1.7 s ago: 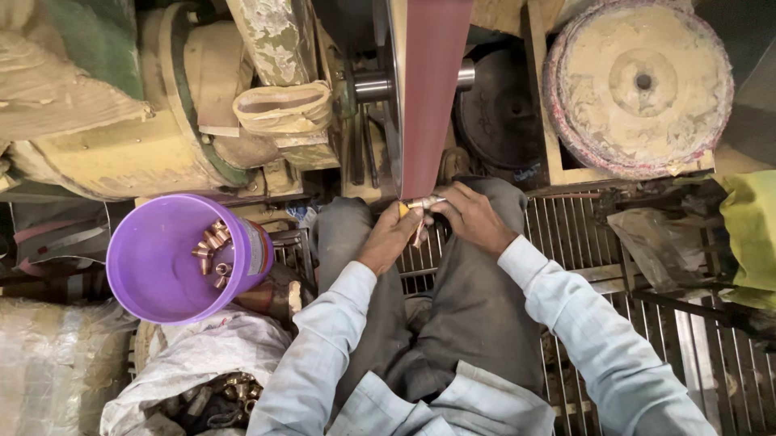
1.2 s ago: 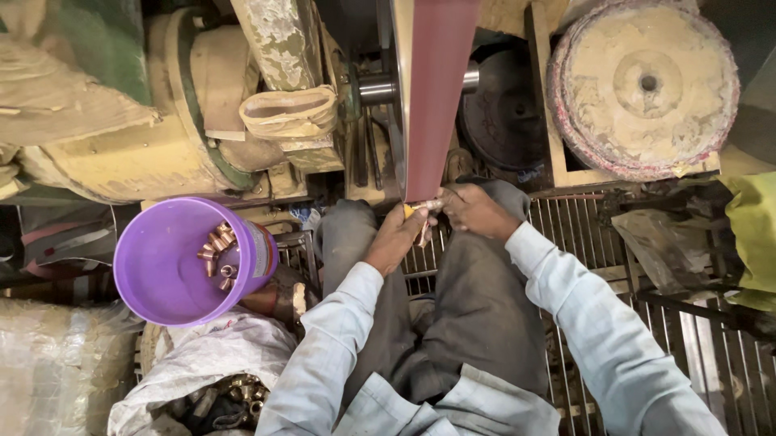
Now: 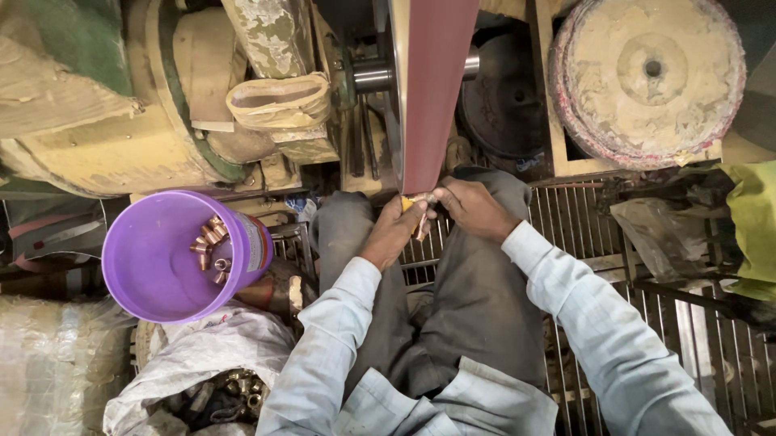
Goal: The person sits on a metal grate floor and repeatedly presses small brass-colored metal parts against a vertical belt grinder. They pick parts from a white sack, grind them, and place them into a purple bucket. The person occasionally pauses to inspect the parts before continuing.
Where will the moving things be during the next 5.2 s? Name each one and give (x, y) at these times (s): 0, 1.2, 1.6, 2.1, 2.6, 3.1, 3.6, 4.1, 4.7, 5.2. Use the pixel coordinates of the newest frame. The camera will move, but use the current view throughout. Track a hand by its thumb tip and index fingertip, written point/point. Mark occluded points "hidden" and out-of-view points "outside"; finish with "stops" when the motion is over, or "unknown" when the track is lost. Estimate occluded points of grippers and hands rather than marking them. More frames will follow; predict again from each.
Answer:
cloth-wrapped holder rod: (432, 197) (453, 281) (443, 231) (436, 214) (435, 202) (435, 191) (434, 191) (438, 196) (444, 243) (434, 196)
yellow pad with rag: (407, 206) (419, 303) (416, 251) (411, 224) (413, 215) (413, 210) (417, 206) (415, 216) (416, 257) (410, 213)
small brass fitting: (418, 199) (433, 281) (424, 230) (418, 213) (418, 202) (418, 194) (420, 192) (421, 198) (425, 242) (417, 196)
left hand: (424, 201)/(431, 199) (416, 285)/(442, 264) (415, 234)/(423, 231) (408, 221)/(419, 216) (410, 205)/(420, 209) (411, 201)/(418, 204) (414, 198)/(418, 204) (413, 208)/(418, 208) (413, 249)/(419, 227) (408, 204)/(417, 204)
right hand: (437, 190)/(441, 195) (454, 290)/(452, 266) (446, 235)/(444, 218) (439, 221)/(442, 209) (438, 208)/(439, 196) (434, 196)/(439, 188) (438, 178)/(441, 196) (437, 184)/(440, 204) (448, 251)/(446, 228) (439, 203)/(436, 194)

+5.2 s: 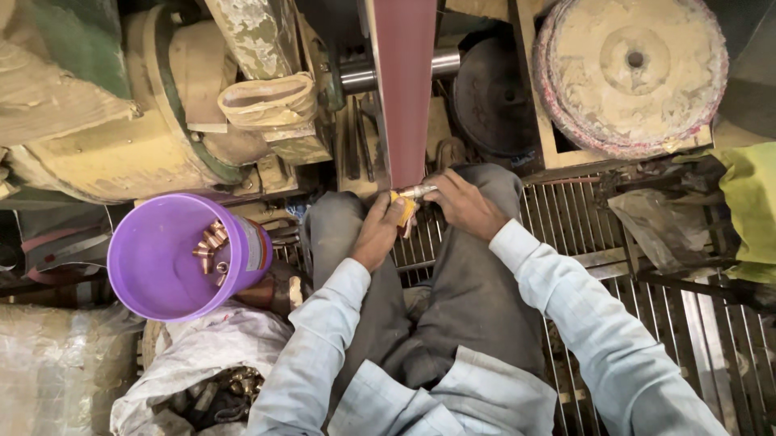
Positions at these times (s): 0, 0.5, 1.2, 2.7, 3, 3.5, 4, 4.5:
cloth-wrapped holder rod: (426, 190) (424, 191) (403, 297) (360, 368) (358, 374) (347, 402) (399, 367) (413, 341)
yellow pad with rag: (405, 210) (408, 207) (372, 303) (241, 372) (232, 379) outside (375, 388) (363, 366)
small brass fitting: (410, 193) (410, 192) (387, 295) hidden hidden hidden hidden hidden
small brass fitting: hidden hidden hidden hidden hidden (263, 414) (371, 359) (388, 339)
left hand: (402, 201)/(411, 201) (405, 197)/(413, 200) (373, 296)/(381, 280) (249, 361)/(247, 370) (246, 368)/(237, 379) (257, 434)/(274, 406) (368, 370)/(386, 344) (383, 363)/(390, 324)
right hand: (430, 197)/(428, 189) (430, 182)/(436, 192) (414, 294)/(415, 292) (374, 363)/(365, 359) (373, 370)/(363, 366) (356, 411)/(351, 384) (399, 378)/(403, 356) (422, 353)/(419, 333)

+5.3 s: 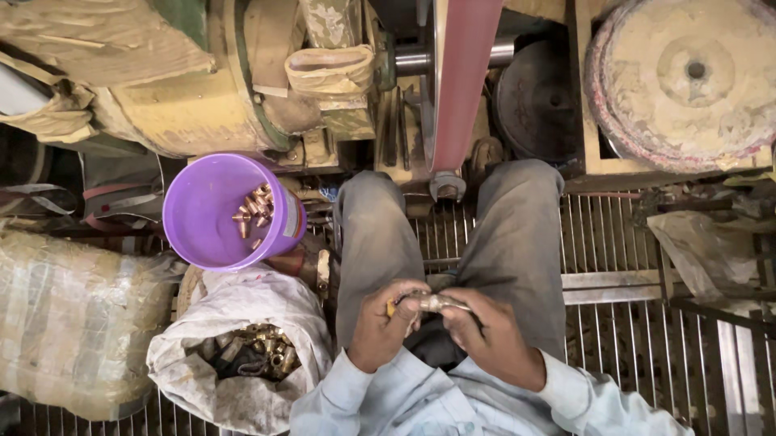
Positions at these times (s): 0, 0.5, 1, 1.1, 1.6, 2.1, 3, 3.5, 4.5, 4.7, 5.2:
cloth-wrapped holder rod: (446, 303) (459, 267) (466, 232) (466, 221) (462, 175) (462, 171) (462, 223) (461, 177) (468, 187) (467, 188) (463, 172)
yellow pad with rag: (392, 309) (416, 278) (438, 248) (437, 238) (438, 194) (439, 192) (439, 227) (435, 194) (441, 202) (441, 203) (438, 192)
small brass fitting: (426, 303) (436, 266) (448, 232) (447, 222) (444, 178) (445, 175) (446, 219) (444, 179) (449, 187) (449, 188) (444, 175)
left hand: (417, 298)/(428, 290) (408, 268)/(423, 255) (438, 242)/(447, 227) (437, 231)/(443, 217) (438, 183)/(450, 186) (439, 180)/(449, 186) (440, 224)/(443, 206) (438, 182)/(448, 188) (441, 198)/(450, 187) (441, 197)/(448, 188) (438, 181)/(449, 185)
right hand: (448, 311)/(442, 297) (464, 277)/(463, 255) (471, 242)/(471, 223) (470, 229)/(469, 210) (464, 177)/(462, 170) (464, 174)/(460, 166) (472, 214)/(467, 232) (461, 181)/(459, 176) (475, 196)/(470, 184) (471, 197)/(470, 178) (465, 178)/(462, 166)

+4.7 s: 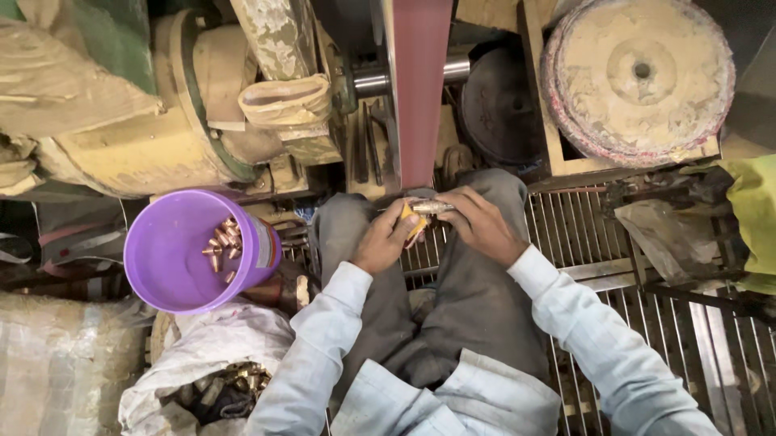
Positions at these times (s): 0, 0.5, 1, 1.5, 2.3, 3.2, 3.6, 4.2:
cloth-wrapped holder rod: (438, 207) (434, 189) (431, 190) (434, 203) (433, 188) (431, 188) (431, 195) (428, 195)
yellow pad with rag: (415, 222) (412, 209) (414, 205) (413, 217) (415, 207) (415, 205) (409, 213) (409, 214)
small brass fitting: (421, 207) (416, 192) (417, 192) (417, 203) (416, 191) (416, 190) (414, 196) (412, 196)
left hand: (414, 217)/(422, 206) (411, 198)/(423, 200) (413, 196)/(423, 197) (413, 211)/(417, 201) (415, 198)/(424, 198) (414, 196)/(423, 198) (411, 199)/(423, 201) (412, 204)/(421, 199)
right hand: (443, 215)/(440, 196) (437, 195)/(433, 183) (434, 181)/(442, 196) (438, 189)/(439, 204) (442, 192)/(434, 181) (435, 176)/(436, 197) (430, 180)/(440, 203) (436, 203)/(432, 186)

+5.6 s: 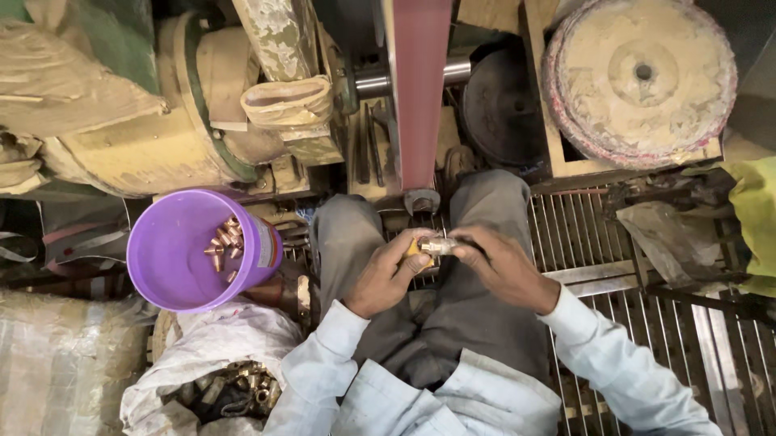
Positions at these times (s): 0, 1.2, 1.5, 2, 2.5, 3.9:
cloth-wrapped holder rod: (445, 246) (432, 197) (420, 281) (379, 353) (345, 393) (408, 362)
yellow pad with rag: (418, 252) (411, 215) (383, 278) (232, 378) (212, 417) (358, 383)
small brass fitting: (428, 246) (415, 198) (406, 276) hidden hidden hidden
left hand: (425, 256)/(429, 235) (413, 203)/(421, 207) (404, 273)/(411, 265) (244, 366)/(240, 360) (218, 394)/(214, 395) (378, 373)/(380, 353)
right hand: (459, 250)/(456, 235) (434, 185)/(448, 208) (426, 283)/(429, 297) (389, 359)/(380, 357) (360, 377)/(350, 420) (422, 357)/(416, 382)

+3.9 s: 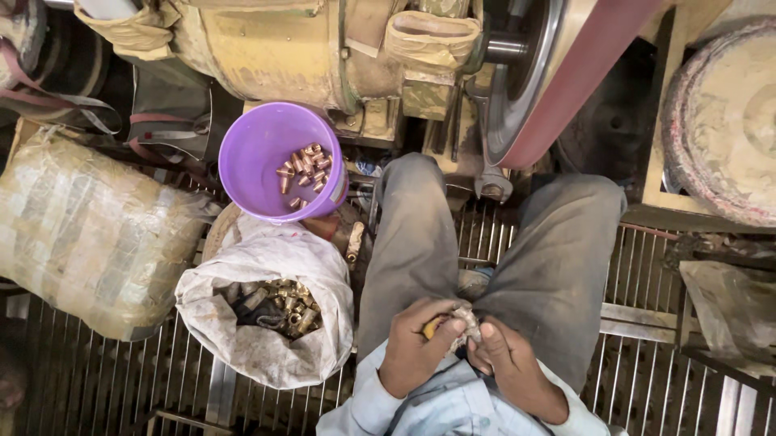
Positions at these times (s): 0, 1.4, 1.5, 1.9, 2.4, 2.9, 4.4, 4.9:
cloth-wrapped holder rod: (472, 327) (475, 314) (478, 316) (472, 320) (469, 315) (458, 332) (465, 310) (465, 311)
yellow pad with rag: (433, 326) (443, 323) (444, 324) (447, 330) (433, 327) (413, 308) stops
left hand: (457, 323)/(461, 307) (466, 318)/(457, 304) (469, 317)/(462, 306) (460, 309)/(458, 302) (451, 312)/(447, 304) (433, 297)/(432, 287) (436, 302)/(436, 291) (441, 302)/(439, 296)
right hand: (490, 326)/(472, 348) (489, 323)/(487, 345) (491, 323)/(487, 346) (491, 327)/(476, 355) (480, 328)/(483, 324) (465, 351)/(476, 331) (487, 314)/(478, 327) (481, 317)/(477, 324)

